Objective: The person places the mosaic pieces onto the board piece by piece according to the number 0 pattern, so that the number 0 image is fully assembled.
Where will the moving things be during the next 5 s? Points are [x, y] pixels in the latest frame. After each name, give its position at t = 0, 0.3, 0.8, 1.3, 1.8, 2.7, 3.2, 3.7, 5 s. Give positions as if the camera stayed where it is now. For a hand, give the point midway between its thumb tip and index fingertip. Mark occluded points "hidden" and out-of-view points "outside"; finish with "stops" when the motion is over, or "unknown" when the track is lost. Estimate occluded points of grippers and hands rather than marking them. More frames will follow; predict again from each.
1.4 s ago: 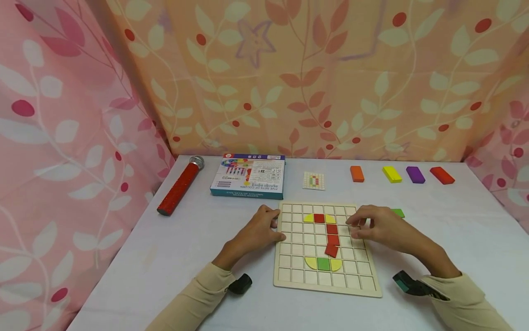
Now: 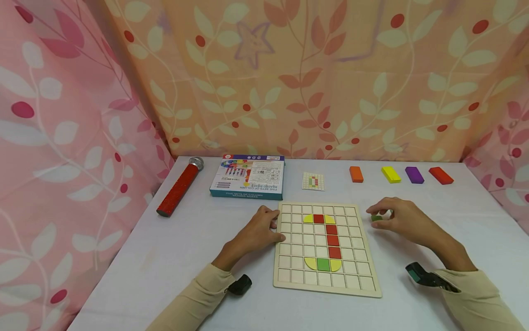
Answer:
green square tile: [377, 219] [377, 220] [379, 220] [350, 219] [315, 228] [308, 227] stops
green square tile: hidden hidden hidden hidden [392, 223] [392, 223] [391, 222] [391, 221] [318, 236]
right hand: [368, 222] [378, 222] [377, 222] [349, 222] [313, 230] [316, 227] [367, 221] [389, 224] [314, 238]

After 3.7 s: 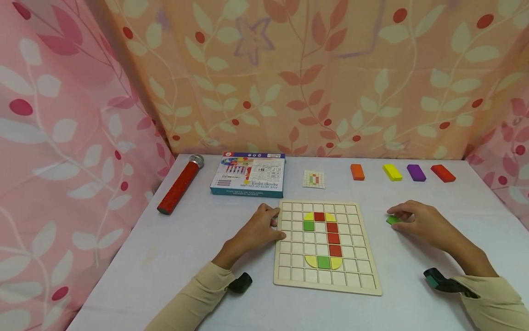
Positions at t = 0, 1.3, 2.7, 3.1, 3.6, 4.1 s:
green square tile: [392, 220] [319, 234] [309, 236] stops
green square tile: [398, 211] [398, 211] hidden [397, 210] [392, 212] [340, 223]
right hand: [390, 223] [314, 236] [380, 210] [395, 212] [389, 215] [340, 226]

